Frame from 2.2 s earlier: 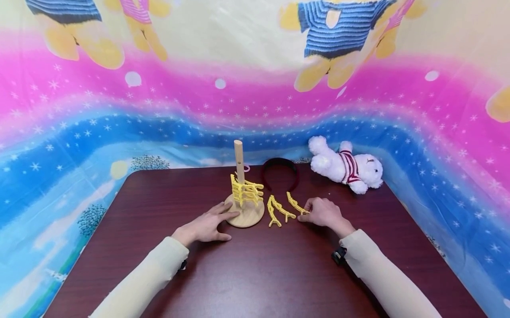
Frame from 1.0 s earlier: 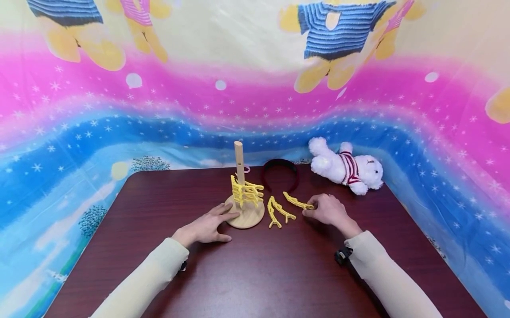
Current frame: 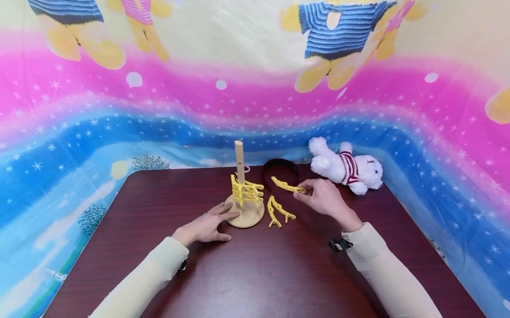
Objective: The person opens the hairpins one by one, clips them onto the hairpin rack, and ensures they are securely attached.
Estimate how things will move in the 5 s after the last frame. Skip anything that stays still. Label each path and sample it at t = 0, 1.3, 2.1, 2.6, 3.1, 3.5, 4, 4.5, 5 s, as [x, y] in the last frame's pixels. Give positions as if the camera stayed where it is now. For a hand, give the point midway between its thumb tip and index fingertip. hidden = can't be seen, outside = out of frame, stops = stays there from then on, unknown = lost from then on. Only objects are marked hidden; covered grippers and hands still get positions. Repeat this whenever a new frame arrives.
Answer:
yellow hair clip: [286, 186] [256, 182] [245, 180] stops
right hand: [299, 193] [269, 188] [260, 185] [260, 183] [260, 182] [260, 183] [260, 182] [263, 182] [276, 188]

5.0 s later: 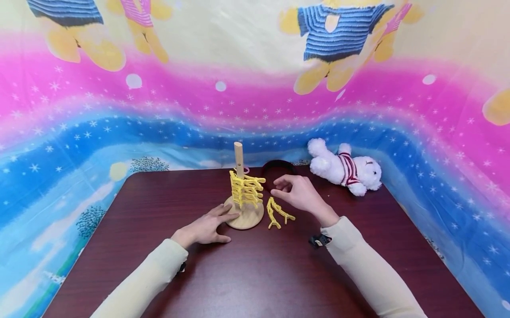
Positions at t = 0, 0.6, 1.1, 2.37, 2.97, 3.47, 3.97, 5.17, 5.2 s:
yellow hair clip: [280, 210] [280, 210] [280, 210] [281, 210] [283, 209] [285, 202] [286, 190] [267, 177] [266, 177]
right hand: [275, 189] [285, 202] [289, 212] [293, 221] [295, 216] [298, 208] [300, 196] [282, 182] [281, 181]

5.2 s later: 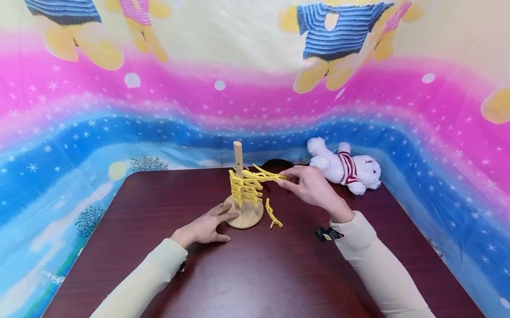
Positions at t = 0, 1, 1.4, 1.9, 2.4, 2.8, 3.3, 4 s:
yellow hair clip: [265, 176] [246, 172] stops
right hand: [281, 180] [263, 175] [259, 175] [260, 173] [261, 171] [263, 172] [271, 176] [280, 196]

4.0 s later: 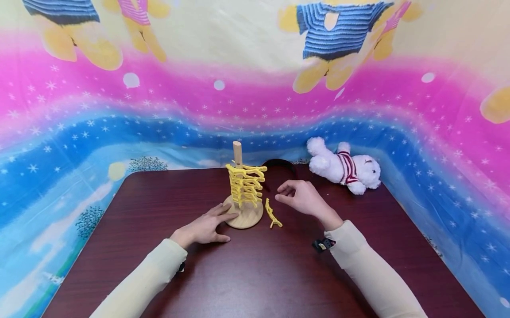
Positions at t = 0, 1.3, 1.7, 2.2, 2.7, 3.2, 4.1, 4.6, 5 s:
yellow hair clip: [270, 213] [270, 212] [271, 211] [273, 211] [274, 211] [279, 206] [284, 187] [284, 173] [275, 165]
right hand: [280, 196] [277, 223] [278, 223] [285, 221] [287, 222] [290, 215] [297, 194] [300, 179] [294, 171]

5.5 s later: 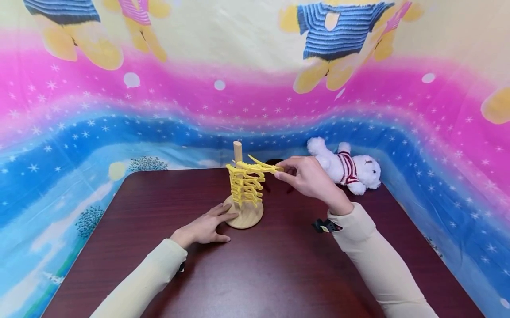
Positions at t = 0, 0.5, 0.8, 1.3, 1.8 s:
yellow hair clip: [259, 166] [247, 165] stops
right hand: [277, 172] [265, 169] [262, 169] [259, 167] [261, 164]

